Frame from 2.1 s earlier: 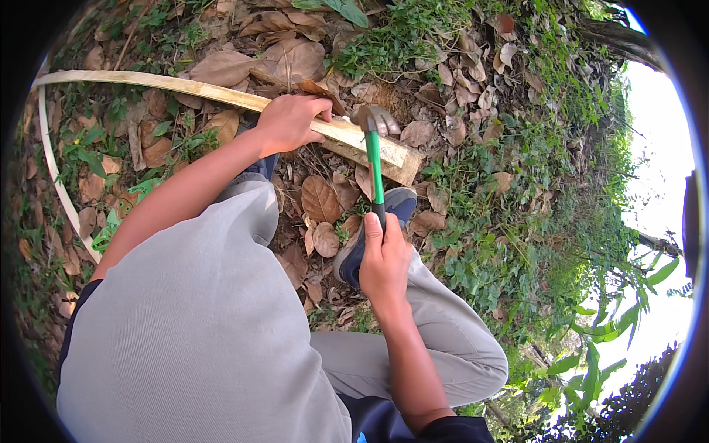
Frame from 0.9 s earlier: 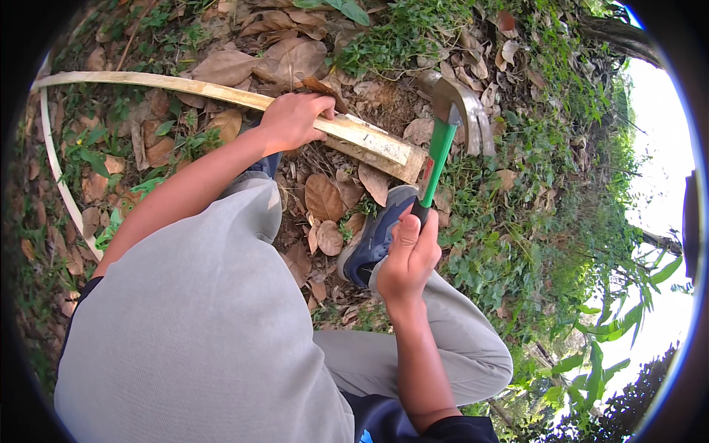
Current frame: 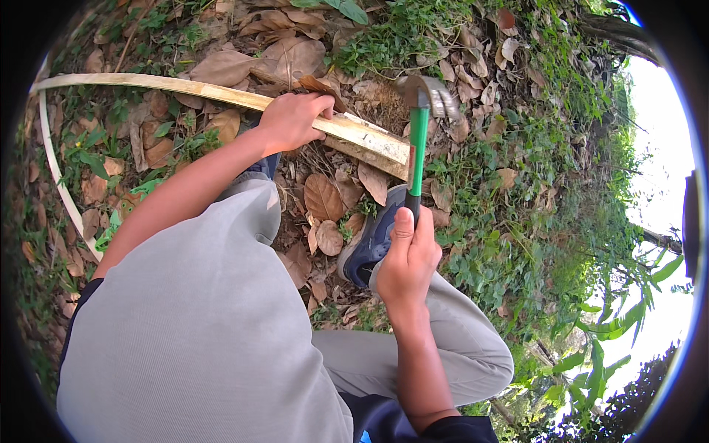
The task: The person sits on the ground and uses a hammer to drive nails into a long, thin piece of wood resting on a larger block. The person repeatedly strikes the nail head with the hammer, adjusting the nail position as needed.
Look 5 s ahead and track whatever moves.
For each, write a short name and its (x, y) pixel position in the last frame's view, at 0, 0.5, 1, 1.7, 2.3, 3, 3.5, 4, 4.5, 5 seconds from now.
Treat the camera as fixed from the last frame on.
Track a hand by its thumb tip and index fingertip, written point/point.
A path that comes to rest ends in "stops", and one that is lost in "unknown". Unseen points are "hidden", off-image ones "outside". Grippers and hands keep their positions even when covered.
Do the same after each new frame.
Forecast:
green-handled claw hammer: (418, 150) (380, 155) (388, 153) (418, 158) (387, 157) (358, 162) (361, 167) (356, 170) (356, 172) (336, 175)
left hand: (322, 135)/(325, 115) (321, 135)/(324, 114) (322, 134)/(326, 115) (322, 133)/(326, 114) (322, 133)/(325, 113) (319, 132)/(324, 111) (315, 131)/(326, 114) (314, 133)/(336, 107) stops
right hand: (403, 208)/(400, 214) (379, 213)/(382, 215) (384, 213)/(384, 216) (398, 211)/(397, 218) (393, 206)/(392, 212) (365, 209)/(371, 202) (365, 215)/(377, 204) (360, 219)/(371, 204) (350, 219)/(365, 201) (343, 225)/(357, 206)

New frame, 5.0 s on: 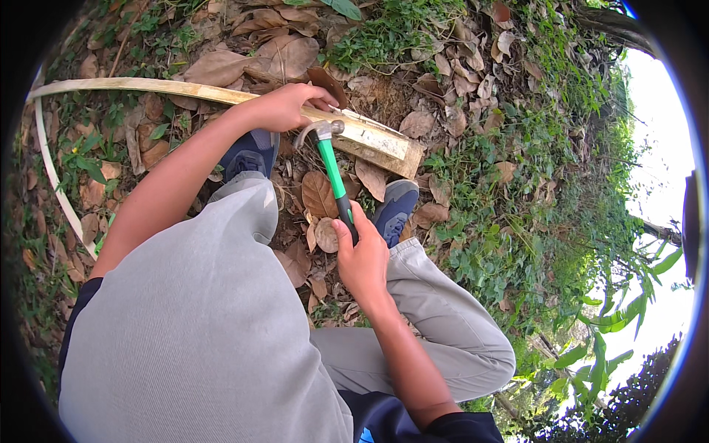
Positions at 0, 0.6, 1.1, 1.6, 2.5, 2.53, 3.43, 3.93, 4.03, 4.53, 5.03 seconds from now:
green-handled claw hammer: (332, 172) (340, 173) (329, 174) (351, 169) (412, 171) (416, 171) (411, 155) (434, 168) (422, 159) (403, 148) (409, 150)
dry brown leaf: (328, 84) (328, 84) (328, 84) (328, 84) (341, 83) (341, 84) (226, 31) stops
left hand: (309, 127)/(333, 104) (311, 126)/(336, 106) (315, 127)/(336, 107) (313, 129)/(333, 100) (337, 67)/(336, 56) (337, 64)/(335, 54) (283, 139)/(289, 132) (313, 118)/(323, 100) (328, 125)/(341, 101) (323, 131)/(334, 112) (320, 131)/(331, 107)
right hand: (340, 222)/(354, 203) (336, 222)/(349, 203) (330, 225)/(343, 208) (347, 216)/(361, 201) (379, 209)/(380, 204) (380, 209)/(382, 204) (393, 195)/(389, 201) (443, 218)/(443, 214) (429, 207)/(432, 201) (408, 205)/(415, 204) (411, 200)/(418, 206)

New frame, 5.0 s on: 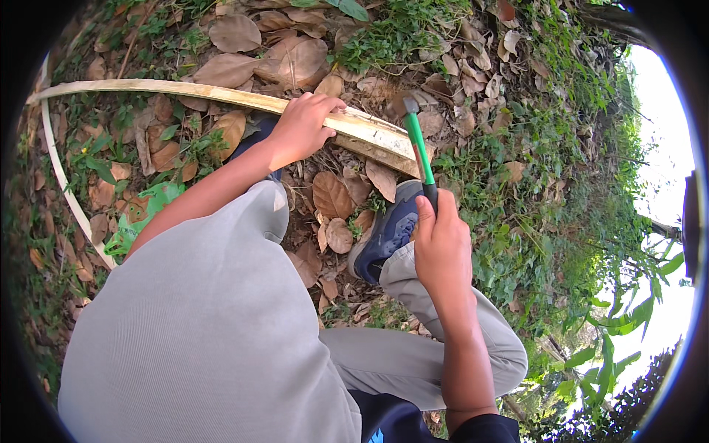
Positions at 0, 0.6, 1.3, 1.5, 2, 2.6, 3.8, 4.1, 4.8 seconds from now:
green-handled claw hammer: (420, 150) (417, 140) (377, 171) (425, 161) (439, 181) (432, 178) (447, 141) (400, 172) (452, 144)
left hand: (330, 132)/(341, 107) (328, 130)/(341, 103) (324, 129)/(339, 112) (327, 129)/(339, 112) (328, 129)/(338, 113) (328, 129)/(339, 113) (322, 130)/(339, 113) (317, 128)/(338, 113) (315, 128)/(336, 112)
right hand: (422, 200)/(429, 205) (411, 196)/(419, 198) (390, 210)/(396, 223) (417, 201)/(408, 217) (443, 207)/(439, 223) (432, 207)/(437, 219) (437, 194)/(438, 192) (406, 208)/(411, 219) (424, 198)/(429, 195)

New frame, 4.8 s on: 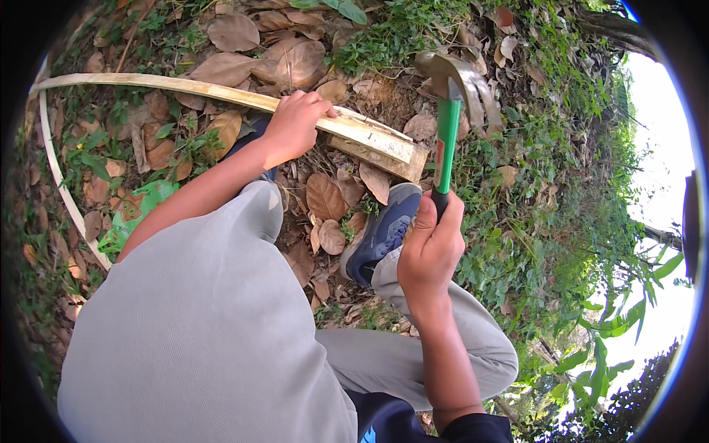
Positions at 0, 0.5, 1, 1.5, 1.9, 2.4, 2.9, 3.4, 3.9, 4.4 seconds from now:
green-handled claw hammer: (445, 148) (432, 143) (433, 139) (435, 138) (372, 177) (378, 172) (390, 171) (394, 170) (393, 166) (409, 172)
left hand: (309, 129)/(331, 114) (311, 131)/(329, 114) (310, 126)/(329, 114) (311, 127)/(326, 113) (313, 128)/(327, 114) (312, 129)/(325, 113) (312, 129)/(323, 112) (313, 128)/(324, 112) (312, 128)/(322, 111) (324, 132)/(322, 114)
right hand: (416, 201)/(421, 198) (409, 200)/(417, 189) (416, 197)/(422, 193) (416, 199)/(420, 188) (387, 222)/(393, 220) (384, 213)/(390, 220) (390, 209)/(397, 218) (392, 208)/(399, 211) (395, 204)/(402, 209) (409, 206)/(414, 215)

